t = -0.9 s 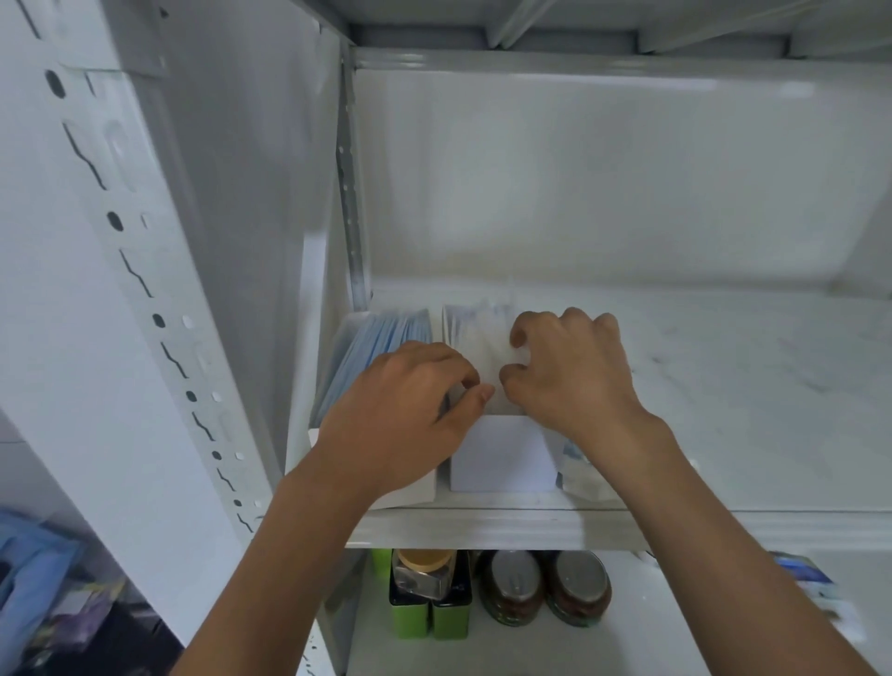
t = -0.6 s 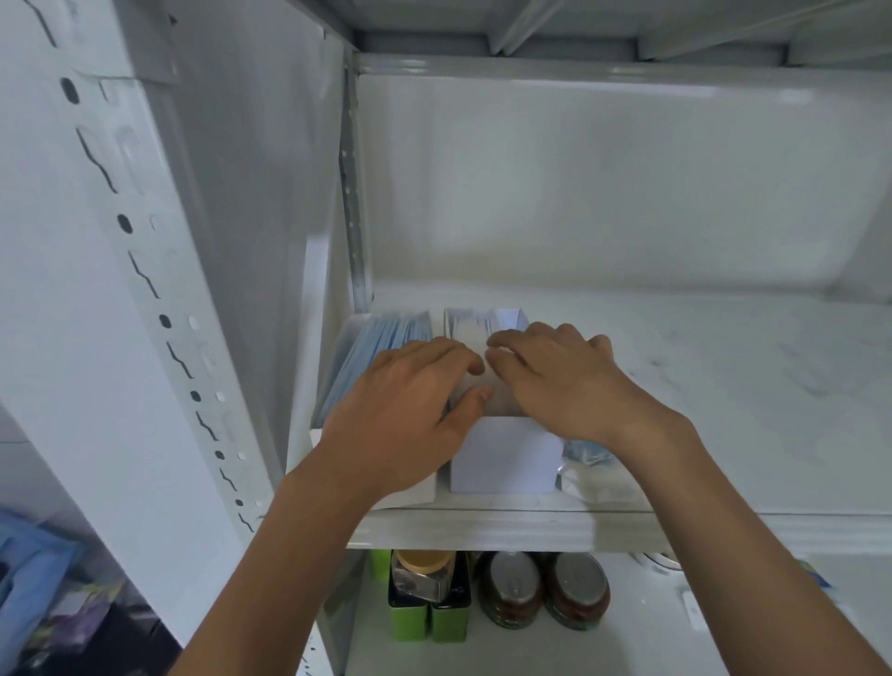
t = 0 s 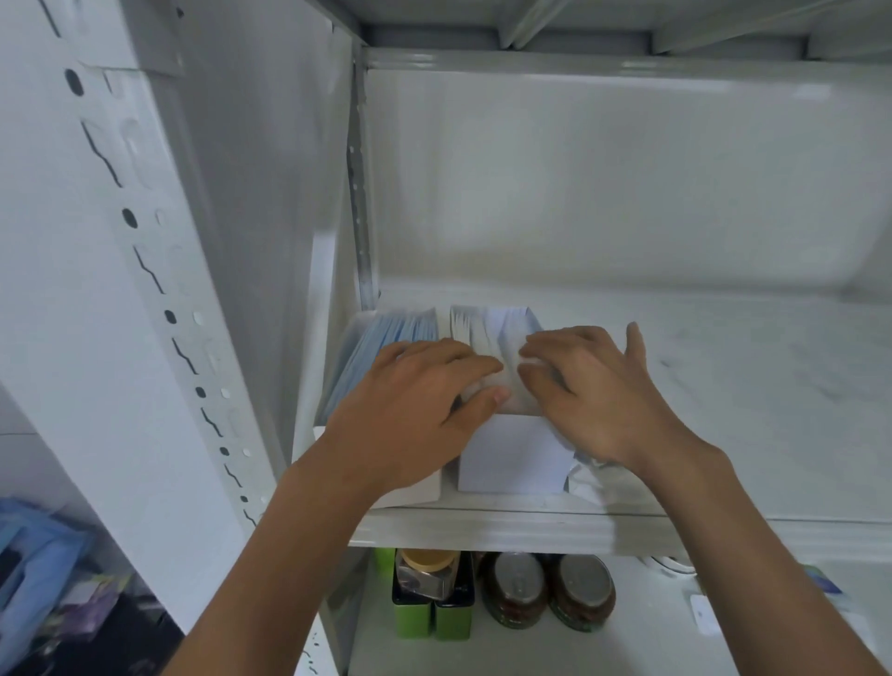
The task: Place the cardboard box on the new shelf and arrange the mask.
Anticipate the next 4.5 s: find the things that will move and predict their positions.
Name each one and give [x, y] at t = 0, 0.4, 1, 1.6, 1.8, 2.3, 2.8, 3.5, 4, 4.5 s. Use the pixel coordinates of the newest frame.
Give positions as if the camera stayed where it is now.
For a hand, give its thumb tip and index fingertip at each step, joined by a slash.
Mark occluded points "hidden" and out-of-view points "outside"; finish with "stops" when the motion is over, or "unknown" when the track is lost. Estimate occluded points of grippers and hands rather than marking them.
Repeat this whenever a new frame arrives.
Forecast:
white cardboard box of white masks: [506, 404] [506, 404] [502, 402] [500, 401] [501, 401] [483, 398] [480, 396] [489, 397] stops
plastic pack of blue masks: [596, 463] [596, 463] [596, 463] [596, 463] [596, 463] [596, 463] [596, 463] [595, 413] [585, 413] [583, 413]
left hand: [498, 387]/[497, 372] [452, 370]/[444, 382] [422, 404]/[400, 396] [439, 417]/[410, 383] [441, 425]/[417, 387] [427, 437]/[412, 391] [430, 421]/[417, 366] [440, 412]/[437, 391] [440, 415]/[439, 394] [430, 419]/[436, 412]
right hand: [531, 360]/[517, 360] [514, 368]/[504, 362] [446, 395]/[431, 374] [450, 387]/[443, 356] [479, 395]/[481, 370] [460, 389]/[462, 356] [455, 412]/[466, 352] [609, 388]/[626, 363] [598, 396]/[619, 370] [591, 403]/[609, 376]

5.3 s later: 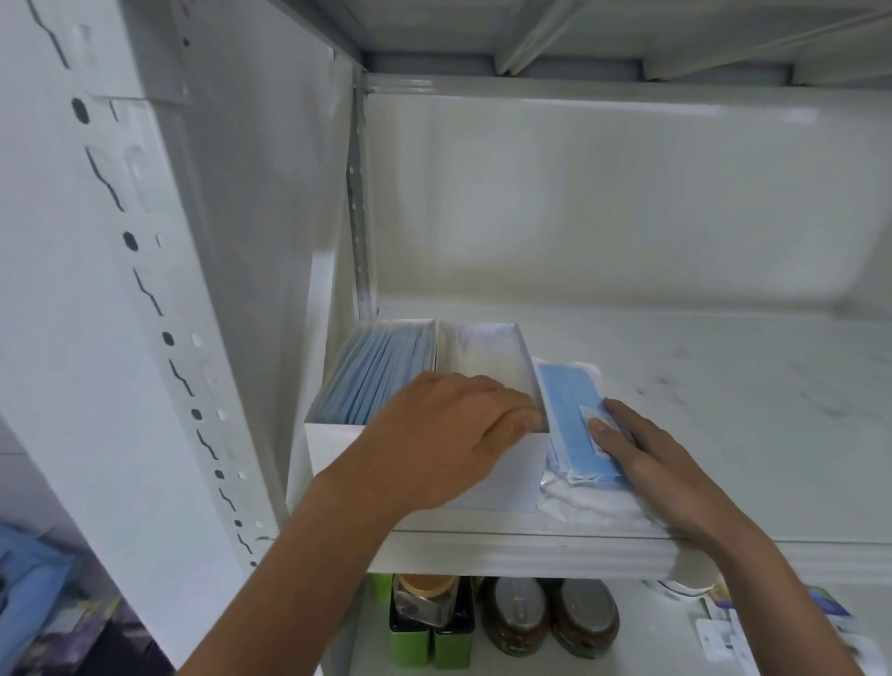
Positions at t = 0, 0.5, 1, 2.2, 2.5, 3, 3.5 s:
left hand: [524, 409]/[529, 419] [522, 399]/[502, 400] [484, 372]/[474, 403] [500, 422]/[476, 393] [468, 437]/[451, 396] [463, 442]/[457, 402] [482, 435]/[456, 396]
right hand: [599, 418]/[604, 396] [598, 421]/[603, 398] [599, 423]/[606, 399] [581, 438]/[603, 385] [588, 436]/[596, 395] [589, 433]/[586, 406] [560, 427]/[548, 397]

